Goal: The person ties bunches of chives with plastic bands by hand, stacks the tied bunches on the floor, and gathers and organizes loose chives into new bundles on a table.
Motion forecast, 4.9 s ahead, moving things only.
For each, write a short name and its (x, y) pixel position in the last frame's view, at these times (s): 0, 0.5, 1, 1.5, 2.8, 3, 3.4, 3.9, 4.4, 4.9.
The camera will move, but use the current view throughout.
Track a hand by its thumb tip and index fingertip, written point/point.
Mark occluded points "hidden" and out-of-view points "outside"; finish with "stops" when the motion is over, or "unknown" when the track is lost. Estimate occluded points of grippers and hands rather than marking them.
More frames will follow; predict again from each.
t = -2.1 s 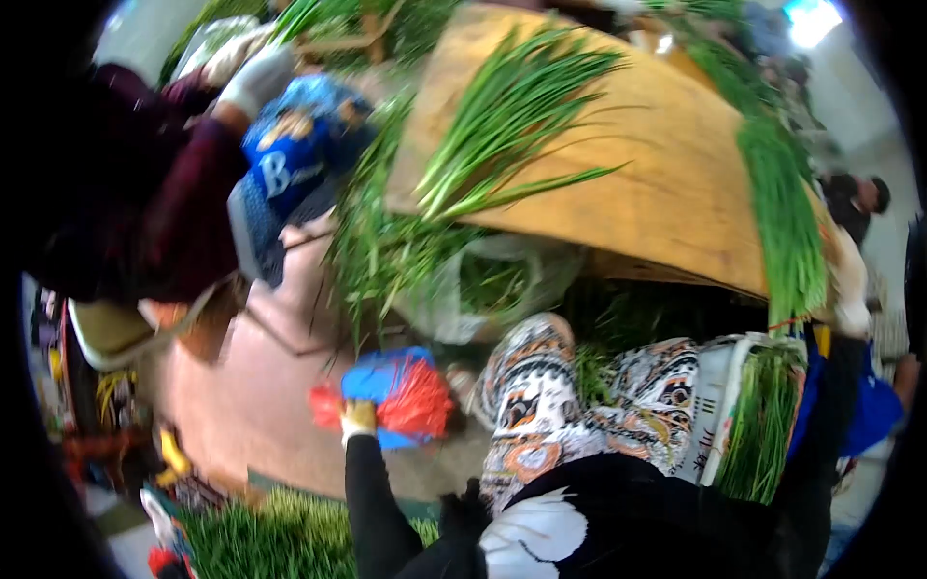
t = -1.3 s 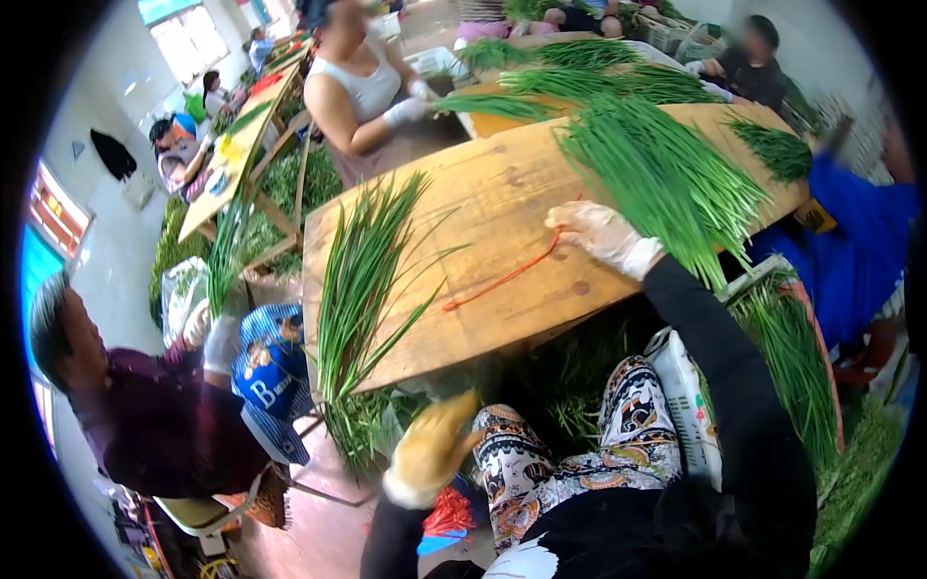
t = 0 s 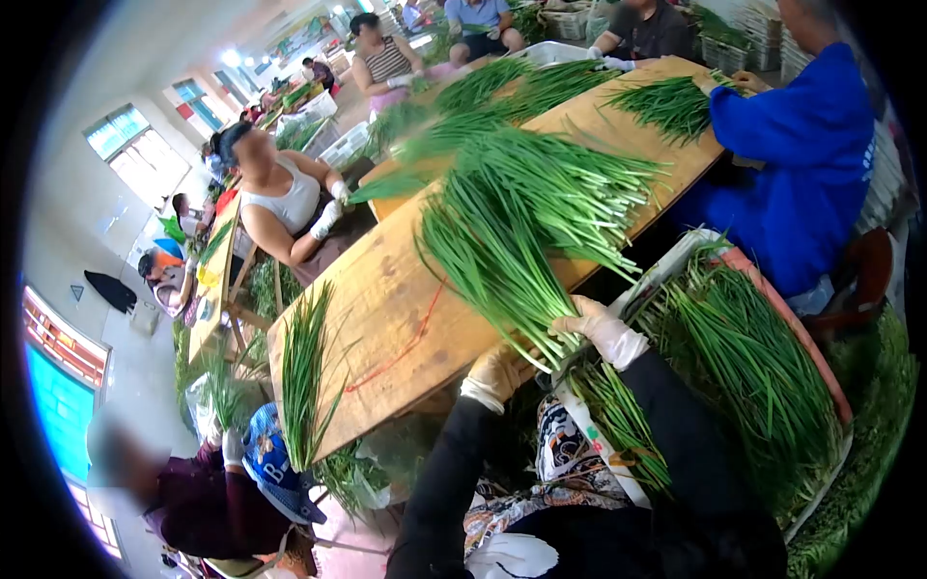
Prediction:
red plastic band: (408, 347) (408, 347) (408, 347) (408, 347) (362, 387) (422, 344) (423, 347) (362, 384) (432, 332) (412, 334)
bunch of green chives: (504, 275) (503, 276) (495, 284) (486, 210) (370, 333) (370, 336) (377, 348) (371, 348) (376, 339) (374, 329)
left hand: (515, 341)/(531, 332) (520, 353)/(531, 343) (532, 336)/(548, 341) (560, 342)/(551, 321) (398, 371)/(407, 373) (403, 379)/(402, 379) (356, 400)/(355, 395) (367, 382)/(344, 382) (360, 391)/(360, 379) (375, 382)/(366, 361)
right hand: (554, 323)/(547, 305) (557, 324)/(548, 319) (525, 371)/(525, 365) (485, 315)/(489, 278) (414, 345)/(408, 333) (429, 344)/(427, 337) (433, 342)/(431, 335) (390, 362)/(375, 352) (382, 423)/(387, 410) (419, 308)/(403, 296)

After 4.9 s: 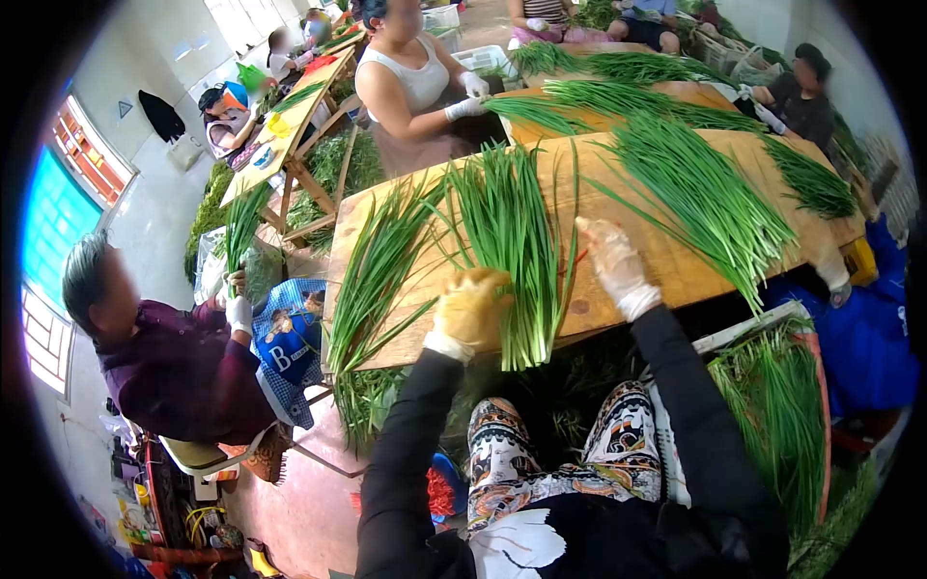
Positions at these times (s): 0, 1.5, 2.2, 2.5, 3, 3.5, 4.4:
bunch of green chives: hidden (709, 202) (668, 236) (639, 211) (640, 243) (737, 131) (617, 111)
left hand: (511, 301)/(509, 274) (686, 266)/(677, 263) (666, 242)/(642, 252) (657, 241)/(645, 251) (633, 282)/(642, 281) (718, 245)/(699, 177) (650, 250)/(643, 219)
right hand: (592, 243)/(582, 223) (752, 209)/(752, 208) (710, 269)/(714, 283) (635, 263)/(635, 264) (695, 252)/(662, 270) (745, 191)/(732, 148) (645, 239)/(656, 178)

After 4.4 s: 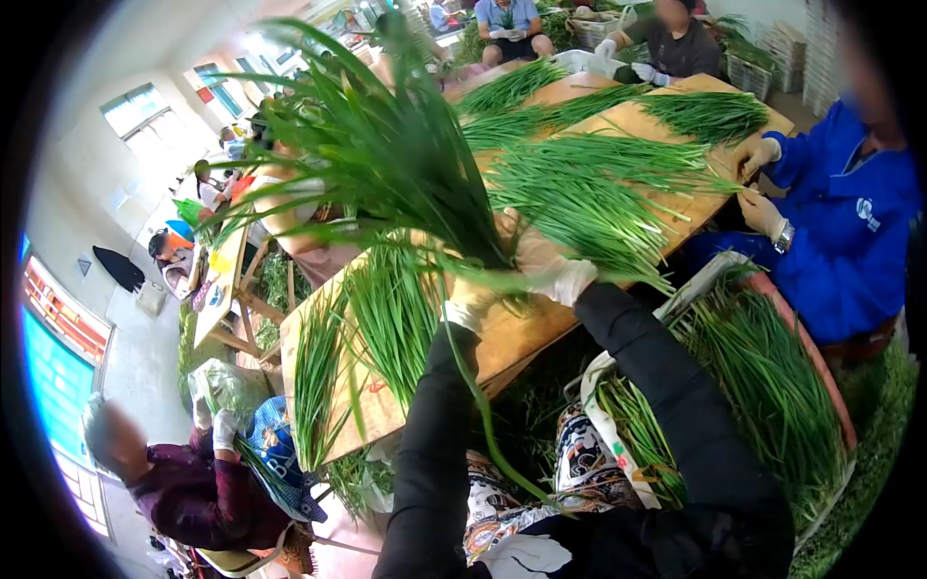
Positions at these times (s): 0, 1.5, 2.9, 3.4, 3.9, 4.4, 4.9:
bunch of green chives: (427, 181) (532, 293) (394, 326) hidden hidden hidden hidden
bunch of green chives: hidden hidden hidden (546, 241) (572, 231) (543, 241) (548, 248)
left hand: (514, 289)/(503, 262) (564, 350)/(572, 339) (411, 344)/(379, 301) (446, 364)/(425, 318) (522, 315)/(503, 288) (580, 263)/(591, 271) (582, 276)/(584, 280)
right hand: (486, 291)/(486, 225) (567, 387)/(548, 395) (398, 400)/(397, 403) (474, 454)/(465, 444) (625, 285)/(636, 219) (590, 317)/(597, 286) (597, 302)/(602, 298)

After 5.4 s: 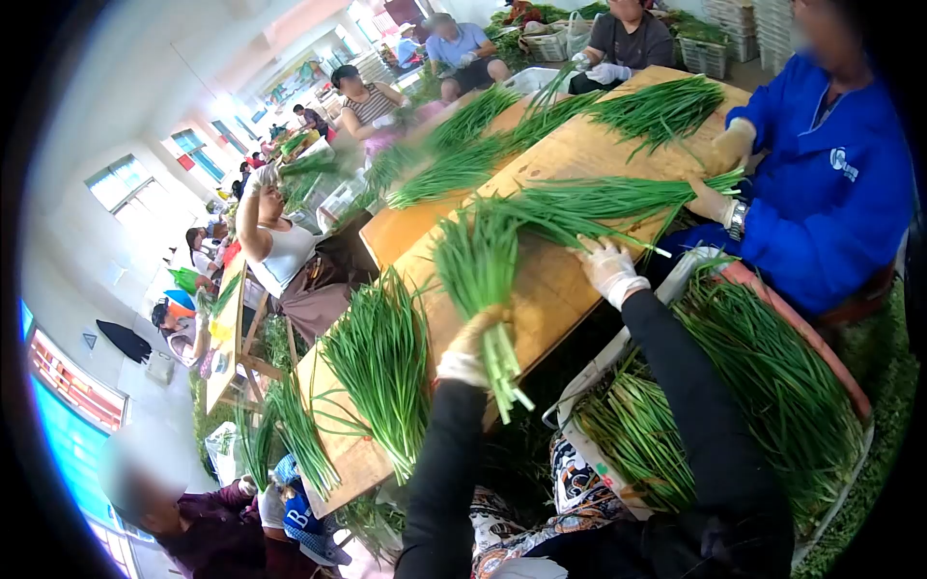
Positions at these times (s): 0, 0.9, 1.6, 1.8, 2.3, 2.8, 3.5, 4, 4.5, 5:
bunch of green chives: (485, 297) (416, 170) (456, 245) (496, 306) (506, 307) (492, 301) (495, 294) (497, 303) (494, 312) (492, 323)
left hand: (506, 308)/(511, 308) (488, 290)/(472, 264) (492, 300)/(505, 296) (503, 340)/(517, 337) (525, 368)/(498, 374) (555, 364)/(539, 329) (554, 361)/(540, 329) (553, 346)/(563, 335) (515, 382)/(521, 363) (492, 391)/(502, 375)
right hand: (582, 271)/(566, 253) (413, 256)/(408, 220) (470, 262)/(472, 257) (515, 296)/(543, 282) (576, 349)/(573, 361) (601, 329)/(589, 352) (612, 323)/(600, 350) (563, 380)/(562, 389) (537, 400)/(537, 397) (518, 373)/(514, 366)

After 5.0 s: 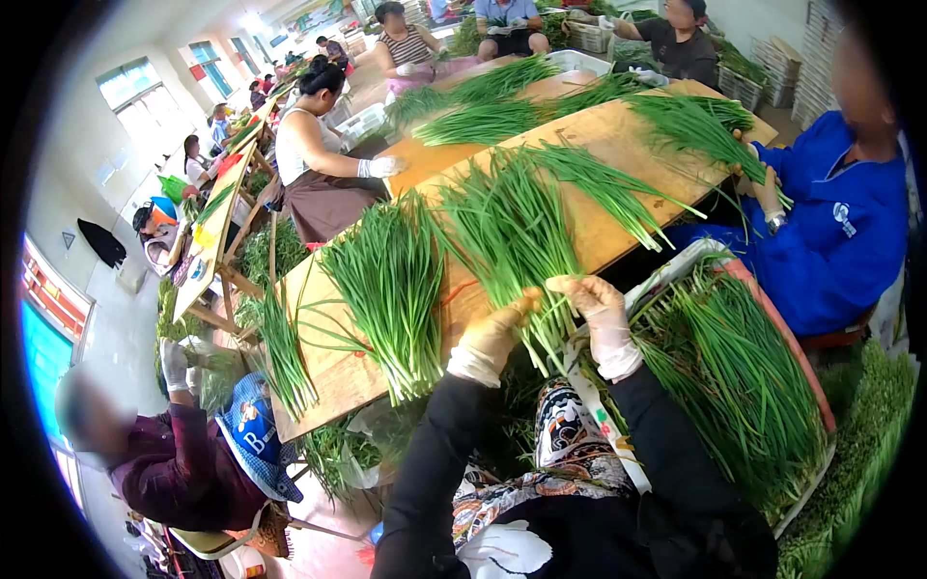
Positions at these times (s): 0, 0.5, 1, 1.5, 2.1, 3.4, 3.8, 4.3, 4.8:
bunch of green chives: (392, 297) (392, 297) (392, 297) (392, 297) (392, 297) (392, 297) (392, 297) (392, 297) (401, 277)
bunch of green chives: (521, 253) (522, 256) (522, 256) (527, 243) (473, 117) (520, 220) (401, 227) (422, 258) hidden
left hand: (528, 307)/(536, 296) (474, 263)/(481, 257) (498, 282)/(475, 277) (537, 290)/(539, 296) (550, 212)/(534, 197) (543, 232)/(508, 213) (429, 235)/(381, 218) (464, 319)/(468, 300) (477, 309)/(472, 271)
right hand: (561, 291)/(555, 286) (538, 449)/(530, 446) (608, 251)/(614, 273) (532, 318)/(526, 318) (511, 263)/(528, 213) (518, 328)/(517, 313) (411, 330)/(405, 326) (428, 339)/(419, 345) (483, 304)/(485, 314)

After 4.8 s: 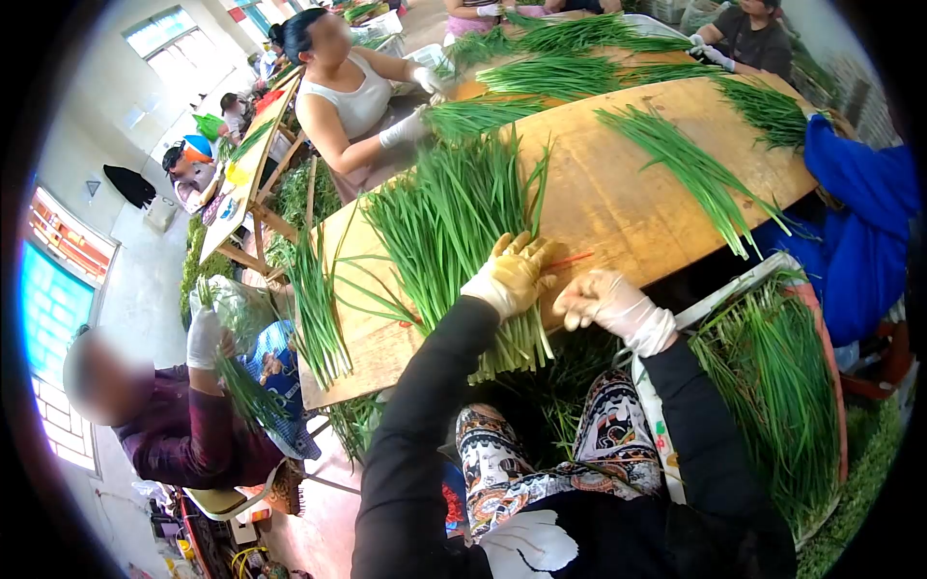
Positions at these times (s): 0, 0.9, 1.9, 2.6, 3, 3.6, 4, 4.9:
red plastic band: (571, 261) (549, 267) (542, 272) (552, 250) (554, 259) stops
bunch of green chives: (463, 239) (464, 244) (458, 236) (491, 231) (502, 256) (455, 247) (443, 268) (506, 266)
bunch of untrimmed chives: hidden hidden (721, 425) (721, 425) (721, 425) (721, 425) (721, 425) (703, 440)
left hand: (551, 290)/(551, 245) (539, 283)/(541, 242) (527, 303)/(524, 238) (557, 301)/(550, 236) (514, 275)/(478, 217) (477, 310)/(426, 287) (470, 312)/(411, 288) (663, 364)/(673, 342)
right hand: (570, 293)/(569, 305) (560, 277)/(577, 270) (563, 267)/(564, 261) (568, 262)/(559, 259) (584, 258)/(571, 239) (476, 297)/(512, 265) (492, 288)/(524, 259) (681, 382)/(722, 339)

